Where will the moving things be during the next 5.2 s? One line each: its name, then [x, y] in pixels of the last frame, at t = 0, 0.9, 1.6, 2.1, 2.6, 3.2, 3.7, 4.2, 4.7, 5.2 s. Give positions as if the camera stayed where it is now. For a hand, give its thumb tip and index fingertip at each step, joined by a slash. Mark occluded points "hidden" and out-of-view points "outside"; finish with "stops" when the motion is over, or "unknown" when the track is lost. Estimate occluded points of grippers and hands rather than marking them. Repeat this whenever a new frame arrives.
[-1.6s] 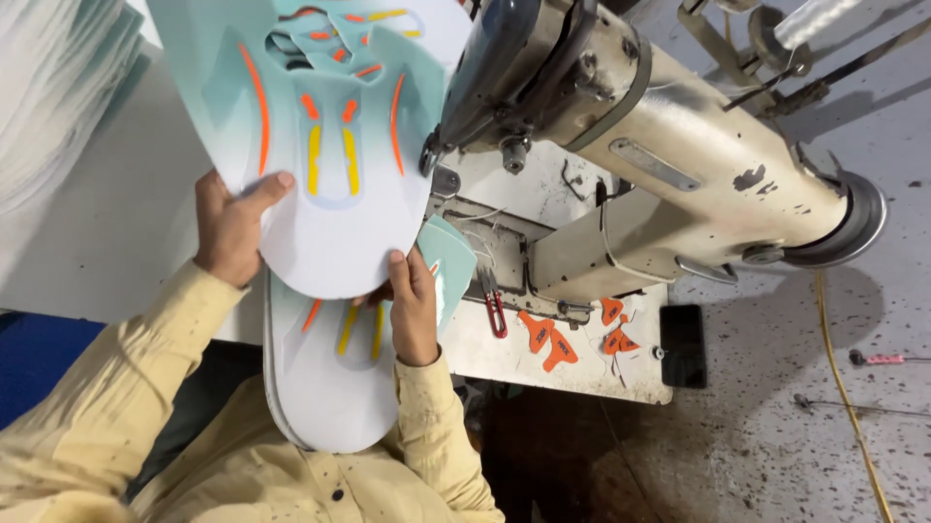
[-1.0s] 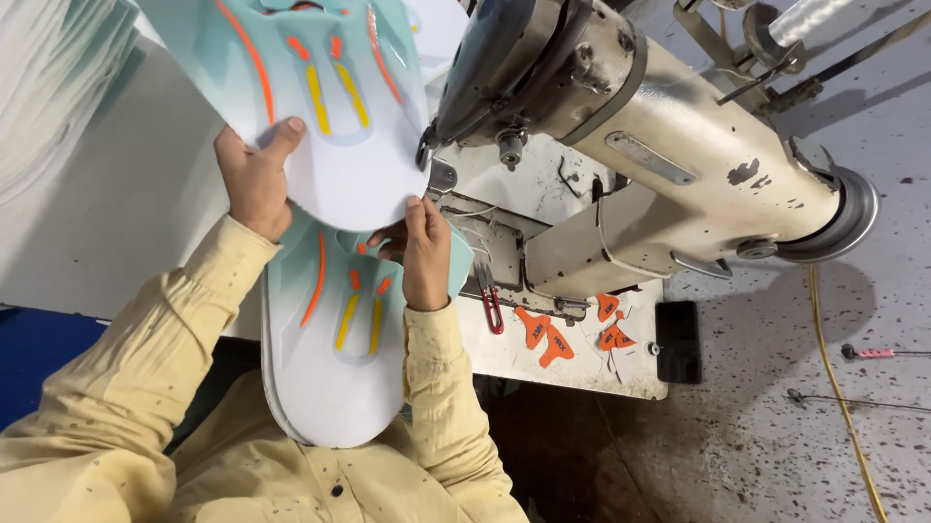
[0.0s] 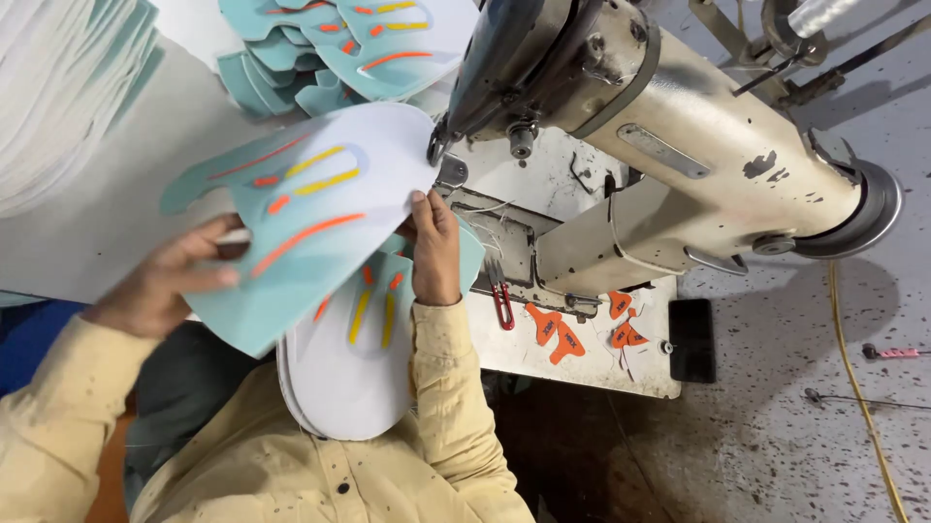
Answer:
teal and white shoe upper: [298, 186] [338, 126] [357, 38] [372, 50] [363, 54] [363, 54] [363, 54] [363, 54] [376, 31] outside
teal and white shoe upper: [375, 298] [375, 298] [375, 298] [375, 298] [380, 294] [301, 277] [308, 238] [313, 241] [316, 245] [311, 232]
left hand: [206, 259]/[266, 221] [362, 223]/[323, 153] [394, 127]/[347, 60] [399, 128]/[359, 67] [336, 361]/[284, 287] [258, 366]/[256, 332] [263, 325]/[268, 299] [272, 318]/[274, 289] [300, 322]/[296, 303] [265, 295]/[268, 278]
right hand: [418, 193]/[399, 191] [424, 191]/[408, 189] [445, 190]/[434, 192] [635, 274]/[685, 246] [435, 331]/[479, 297] [419, 203]/[401, 208] [432, 191]/[425, 206] [631, 269]/[678, 250] [464, 91]/[467, 84] [431, 267]/[417, 268]

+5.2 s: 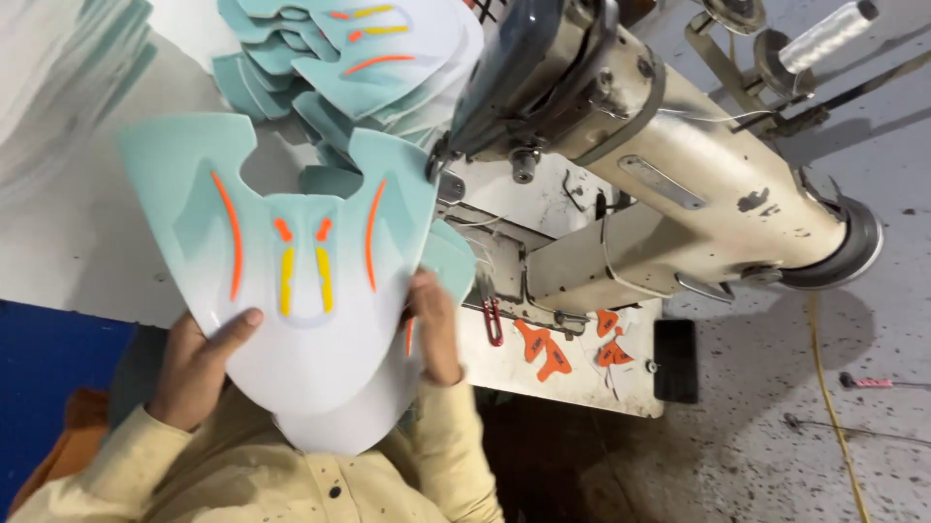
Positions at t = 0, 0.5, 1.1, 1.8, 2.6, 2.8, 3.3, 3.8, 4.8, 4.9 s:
teal and white shoe upper: [304, 256] [308, 179] [342, 112] [302, 78] [287, 215] [303, 212] [320, 170] [333, 109] [388, 45] [387, 44]
left hand: [253, 316]/[256, 297] [256, 233]/[256, 203] [298, 155]/[291, 131] [301, 143]/[278, 114] [263, 316]/[267, 228] [303, 312]/[268, 228] [350, 268]/[311, 200] [367, 197]/[316, 132] [399, 121]/[361, 52] [399, 118]/[359, 54]
right hand: [423, 286]/[409, 286] [410, 218]/[388, 227] [394, 240]/[374, 247] [421, 196]/[392, 207] [414, 211]/[393, 213] [418, 213]/[398, 207] [416, 213]/[396, 216] [412, 223]/[394, 234] [640, 296]/[690, 269] [626, 301]/[663, 270]

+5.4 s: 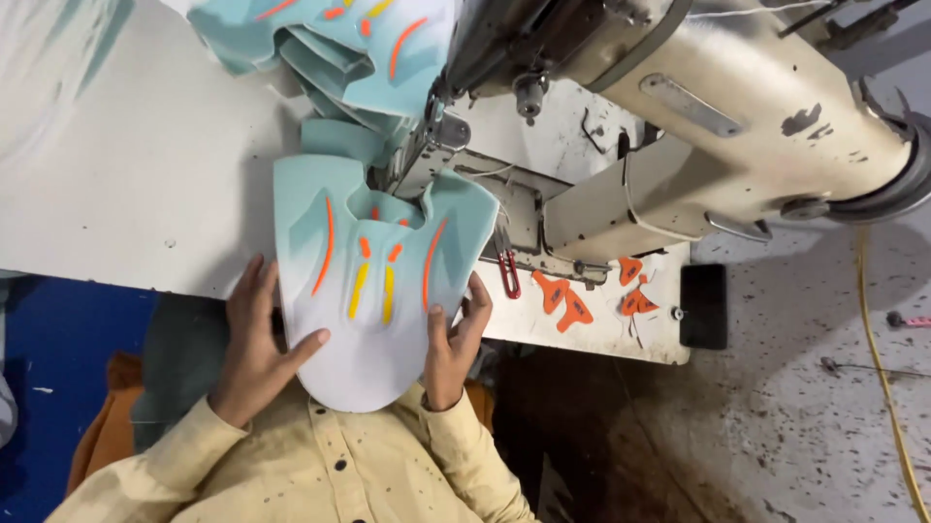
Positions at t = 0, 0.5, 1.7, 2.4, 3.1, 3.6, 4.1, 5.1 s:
teal and white shoe upper: [361, 15] [361, 15] [361, 15] [400, 35] outside stops
teal and white shoe upper: [375, 270] [295, 263] [303, 229] [311, 220] [283, 202] [311, 146] [334, 69] [249, 68]
left hand: [327, 339]/[271, 269] [278, 359]/[277, 307] [283, 323]/[280, 282] [299, 318]/[299, 286] [224, 260]/[226, 233] [264, 200]/[267, 175] [290, 119]/[289, 92] [292, 164]/[274, 141]
right hand: [436, 306]/[470, 278] [434, 187]/[415, 179] [649, 241]/[706, 221] [465, 105]/[470, 99] [403, 237]/[389, 250] [425, 181]/[406, 183] [404, 206]/[382, 213] [410, 170]/[385, 189]

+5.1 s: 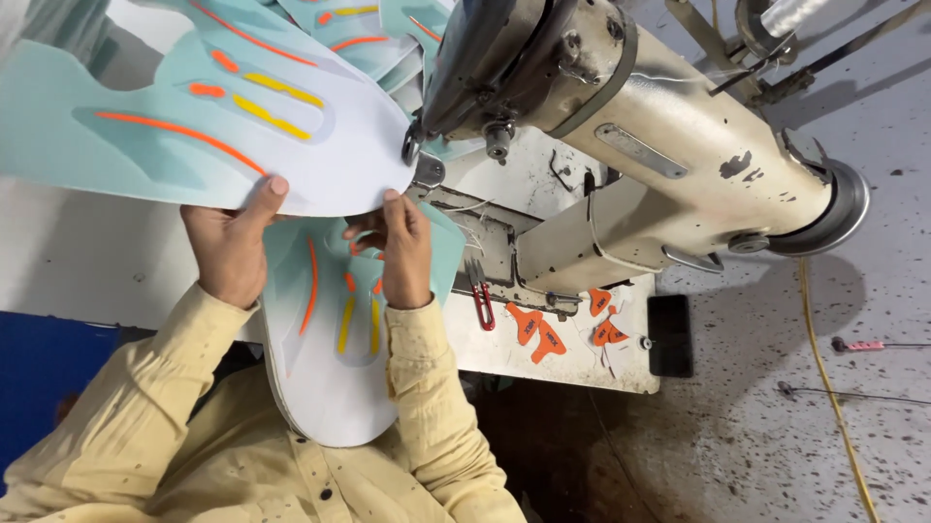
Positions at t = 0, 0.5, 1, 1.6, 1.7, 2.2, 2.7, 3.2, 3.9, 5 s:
teal and white shoe upper: [247, 94] [259, 172] [293, 175] [319, 107] [329, 93] [340, 39] [369, 38] [362, 56] stops
teal and white shoe upper: [362, 302] [362, 302] [362, 302] [362, 302] [362, 302] [362, 302] [362, 302] [377, 296] [310, 286] [288, 233]
left hand: [279, 184]/[261, 162] [158, 229]/[204, 210] [301, 271]/[279, 208] [338, 199]/[310, 144] [343, 187]/[312, 130] [360, 126]/[323, 68] [377, 102]/[351, 41] [325, 355]/[270, 289] [252, 373]/[255, 337] [250, 318]/[251, 282]
right hand: [393, 190]/[367, 208] [397, 186]/[376, 185] [406, 193]/[386, 199] [405, 193]/[385, 196] [406, 200]/[388, 205] [414, 182]/[392, 199] [611, 289]/[653, 258] [416, 336]/[457, 303] [420, 245]/[409, 219] [621, 265]/[658, 252]

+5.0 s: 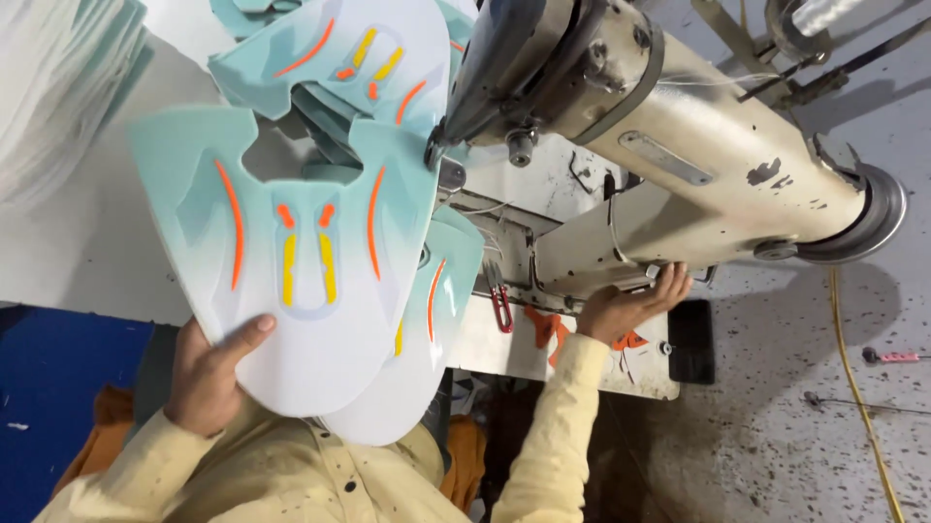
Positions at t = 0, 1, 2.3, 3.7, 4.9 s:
teal and white shoe upper: [307, 240] [294, 254] [352, 102] [286, 208] [349, 100]
left hand: [266, 322]/[268, 287] [231, 307]/[230, 288] [303, 138]/[288, 106] [244, 310]/[263, 222] [371, 194]/[336, 118]
right hand: [638, 278]/[676, 266] [484, 224]/[446, 227] [413, 211]/[389, 212] [417, 208]/[397, 196] [416, 214]/[399, 222]

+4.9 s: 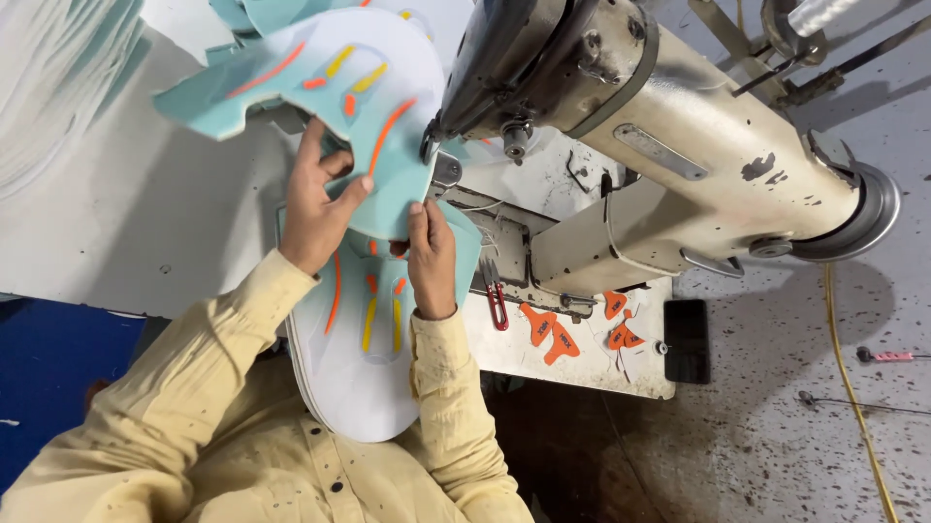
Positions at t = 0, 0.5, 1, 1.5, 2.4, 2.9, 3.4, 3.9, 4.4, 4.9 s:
teal and white shoe upper: [345, 81] [356, 28] [388, 39] [380, 56] stops
teal and white shoe upper: [383, 305] [383, 305] [383, 305] [386, 302] [304, 248] [304, 237] [319, 245] [322, 247] [307, 197] [326, 140]
left hand: [371, 182]/[335, 106] [388, 125]/[345, 57] [404, 114]/[374, 51] [330, 359]/[281, 293] [250, 342]/[253, 303] [257, 315]/[259, 282] [271, 324]/[270, 301] [251, 313]/[254, 290] [248, 247]/[249, 221] [272, 184]/[262, 148]
right hand: [417, 203]/[400, 211] [540, 214]/[546, 188] [648, 284]/[694, 265] [445, 338]/[472, 309] [418, 179]/[401, 187] [658, 265]/[692, 237] [534, 203]/[545, 154] [475, 151]/[469, 149] [405, 224]/[384, 227] [413, 199]/[397, 203]

